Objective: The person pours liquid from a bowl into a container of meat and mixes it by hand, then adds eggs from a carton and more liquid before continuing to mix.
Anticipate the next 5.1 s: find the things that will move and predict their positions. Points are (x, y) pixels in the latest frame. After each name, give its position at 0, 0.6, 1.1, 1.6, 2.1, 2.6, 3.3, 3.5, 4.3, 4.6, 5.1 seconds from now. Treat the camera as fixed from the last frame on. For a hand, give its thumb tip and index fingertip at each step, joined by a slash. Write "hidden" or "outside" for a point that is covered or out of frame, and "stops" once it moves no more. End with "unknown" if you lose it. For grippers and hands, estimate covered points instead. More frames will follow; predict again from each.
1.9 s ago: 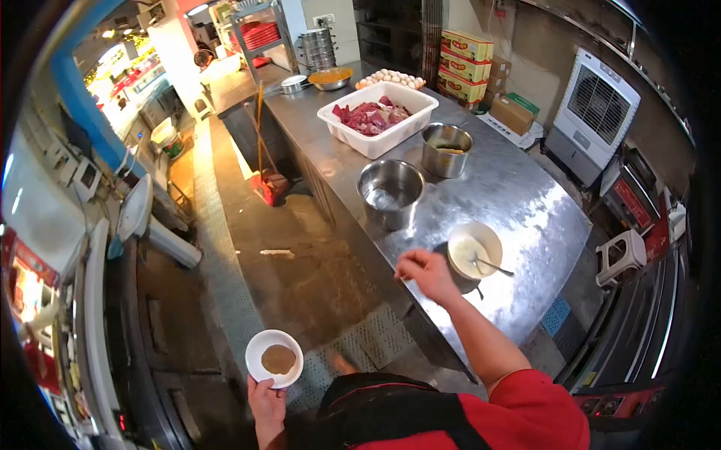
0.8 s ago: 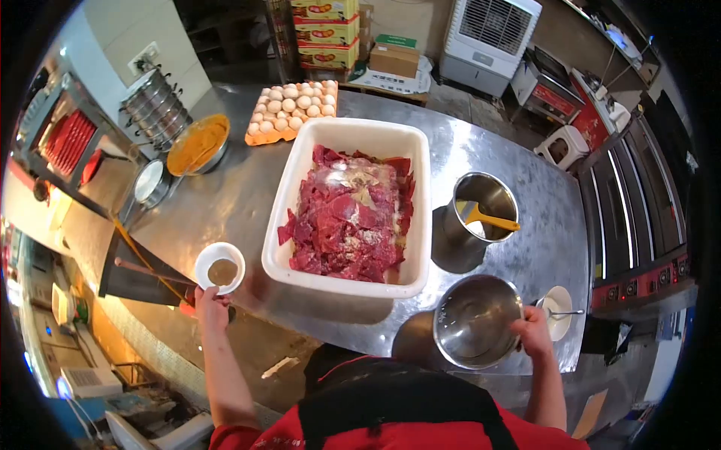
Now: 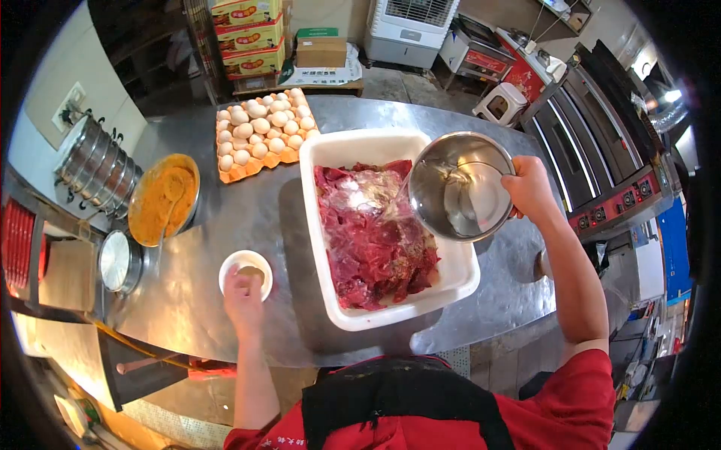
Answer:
steel mixing bowl: (462, 187) (463, 173) (537, 244) (524, 271) (530, 266) stops
white plastic tub: (385, 231) (387, 231) (392, 256) stops
pile of sliced raw meat: (373, 236) (378, 238) (389, 261) (392, 260) (378, 262) (401, 262) (388, 259) (390, 259) (385, 258) (394, 256) (414, 260)
left hand: (256, 278)/(237, 265) (339, 269)/(320, 259) (353, 306)/(331, 296) (371, 250)/(340, 237) (383, 244)/(338, 240) (407, 235)/(395, 215) (393, 267)/(373, 264) (400, 269)/(388, 258) (385, 286)/(363, 280) (401, 269)/(398, 263) (428, 270)/(401, 250)
right hand: (507, 178)/(503, 184) (508, 164)/(508, 170) (567, 260)/(565, 259) (549, 290)/(553, 293) (403, 236)/(420, 222) (428, 221)/(414, 204) (422, 267)/(427, 256) (416, 272)/(406, 249) (429, 271)/(428, 267) (428, 270)/(410, 247) (464, 263)/(446, 234)

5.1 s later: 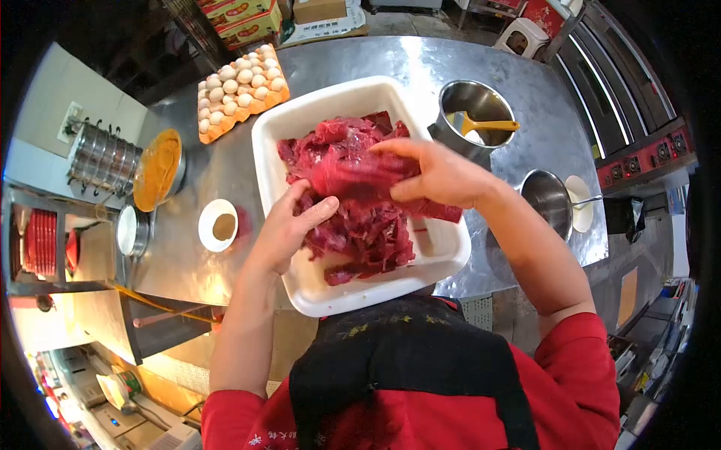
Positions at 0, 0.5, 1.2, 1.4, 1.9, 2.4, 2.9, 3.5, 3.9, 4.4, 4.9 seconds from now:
pile of sliced raw meat: (356, 193) (348, 185) (353, 192) (352, 190) (340, 184) (325, 184) (348, 191) (357, 193) (372, 188) (357, 207) (362, 198)
left hand: (335, 200)/(324, 181) (340, 205)/(338, 191) (315, 209)/(295, 189) (325, 194)/(296, 182) (335, 164)/(340, 153) (327, 189)/(307, 159) (332, 207)/(321, 181) (347, 189)/(334, 199) (346, 201)/(331, 151) (321, 141)/(305, 146) (331, 171)/(344, 162)
right hand: (396, 193)/(374, 158) (357, 203)/(355, 189) (398, 264)/(402, 257) (383, 228)/(405, 194) (342, 200)/(342, 180) (348, 259)/(335, 253) (437, 234)/(441, 235) (369, 226)/(389, 177) (387, 202)/(368, 182) (340, 153)/(358, 122) (380, 157)/(369, 142)

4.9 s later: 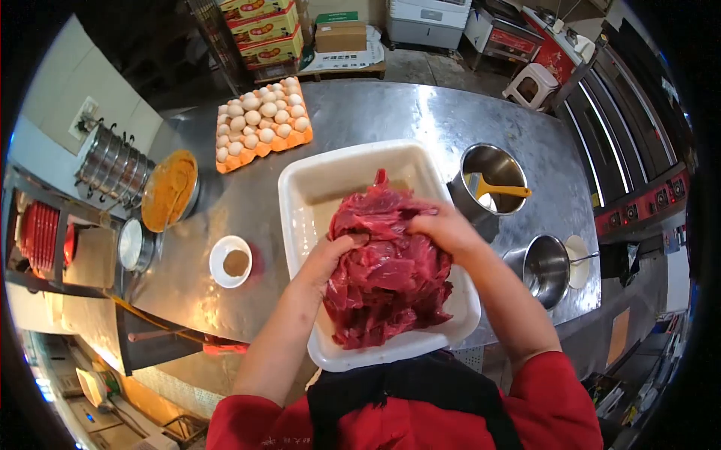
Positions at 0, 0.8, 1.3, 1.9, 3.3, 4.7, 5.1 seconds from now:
pile of sliced raw meat: (385, 263) (377, 263) (392, 275) (398, 277) (387, 278) (387, 268) (394, 257)
left hand: (360, 236)/(370, 224) (356, 202)/(333, 190) (386, 238)/(379, 215) (386, 232)/(372, 188) (380, 223)/(366, 225) (372, 250)/(366, 235) (362, 222)/(343, 160)
right hand: (407, 228)/(396, 208) (363, 231)/(362, 194) (396, 249)/(390, 218) (394, 241)/(398, 176) (377, 243)/(378, 221) (379, 268)/(379, 231) (394, 178)/(397, 149)

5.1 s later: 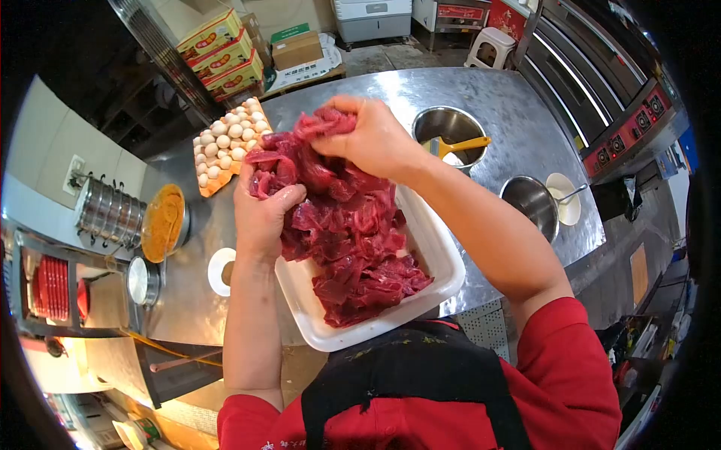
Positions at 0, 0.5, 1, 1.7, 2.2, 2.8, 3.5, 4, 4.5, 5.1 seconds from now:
pile of sliced raw meat: (341, 217) (349, 233) (336, 215) (350, 231) (348, 234) (350, 226) (360, 223) (357, 233) (356, 235) (364, 254)
left hand: (302, 191)/(278, 146) (352, 270)/(339, 267) (312, 192)/(296, 169) (322, 225)/(308, 196) (347, 234)/(338, 203) (315, 233)/(315, 217) (312, 205)/(303, 187) (361, 290)/(372, 253) (314, 185)/(307, 176) (339, 203)/(346, 210)
right hand: (319, 147)/(322, 124) (373, 287)/(388, 248) (335, 213)/(329, 167) (381, 271)/(359, 213) (364, 248)/(359, 238) (365, 309)/(365, 302) (349, 300)/(339, 289) (346, 178)/(343, 164) (371, 294)/(351, 285) (354, 227)/(352, 207)

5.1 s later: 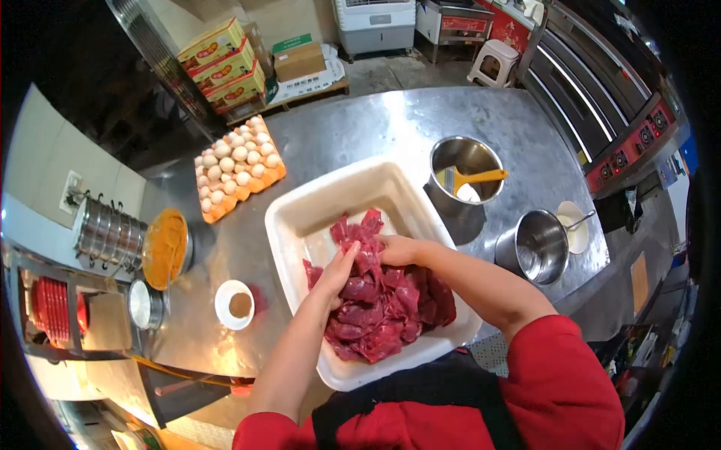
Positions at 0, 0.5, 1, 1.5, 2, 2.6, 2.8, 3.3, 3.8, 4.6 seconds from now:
pile of sliced raw meat: (380, 291) (372, 278) (373, 281) (365, 272) (369, 285) (364, 278) (363, 280) (368, 284) (366, 276) (361, 272)
left hand: (355, 241)/(360, 245) (325, 234)/(327, 213) (365, 300)/(329, 285) (336, 262)/(328, 231) (337, 275)/(328, 253) (395, 311)/(389, 288) (398, 313)/(388, 297) (328, 281)/(309, 263) (367, 282)/(376, 283) (352, 309)/(354, 306)
right hand: (370, 264)/(366, 241) (358, 229)/(349, 210) (395, 308)/(419, 261) (380, 233)/(358, 199) (353, 220)/(340, 191) (394, 287)/(387, 263) (402, 303)/(376, 270) (390, 230)/(390, 204) (373, 308)/(367, 280) (361, 342)/(358, 331)

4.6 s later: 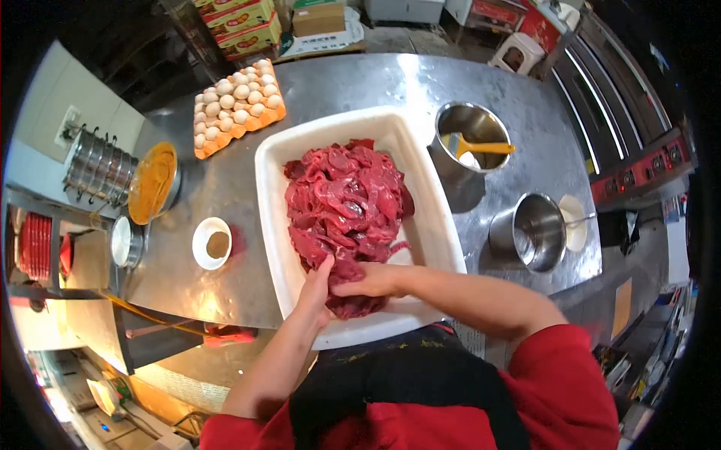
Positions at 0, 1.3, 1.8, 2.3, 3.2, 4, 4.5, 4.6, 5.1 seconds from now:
pile of sliced raw meat: (347, 222) (353, 229) (357, 244) (358, 241) (361, 235) (356, 228) (358, 229) (360, 232) (363, 237)
left hand: (332, 259)/(334, 259) (377, 277)/(388, 234) (322, 181)/(311, 161) (338, 215)/(328, 227) (346, 267)/(307, 222) (346, 264)/(338, 235) (322, 179)/(307, 168) (340, 197)/(313, 178) (338, 249)/(340, 230)
right hand: (336, 296)/(335, 285) (324, 188)/(323, 166) (393, 266)/(364, 255) (356, 216)/(355, 199) (381, 242)/(399, 190) (345, 139)/(349, 139) (384, 300)/(369, 287) (405, 247)/(389, 233) (331, 229)/(316, 216)

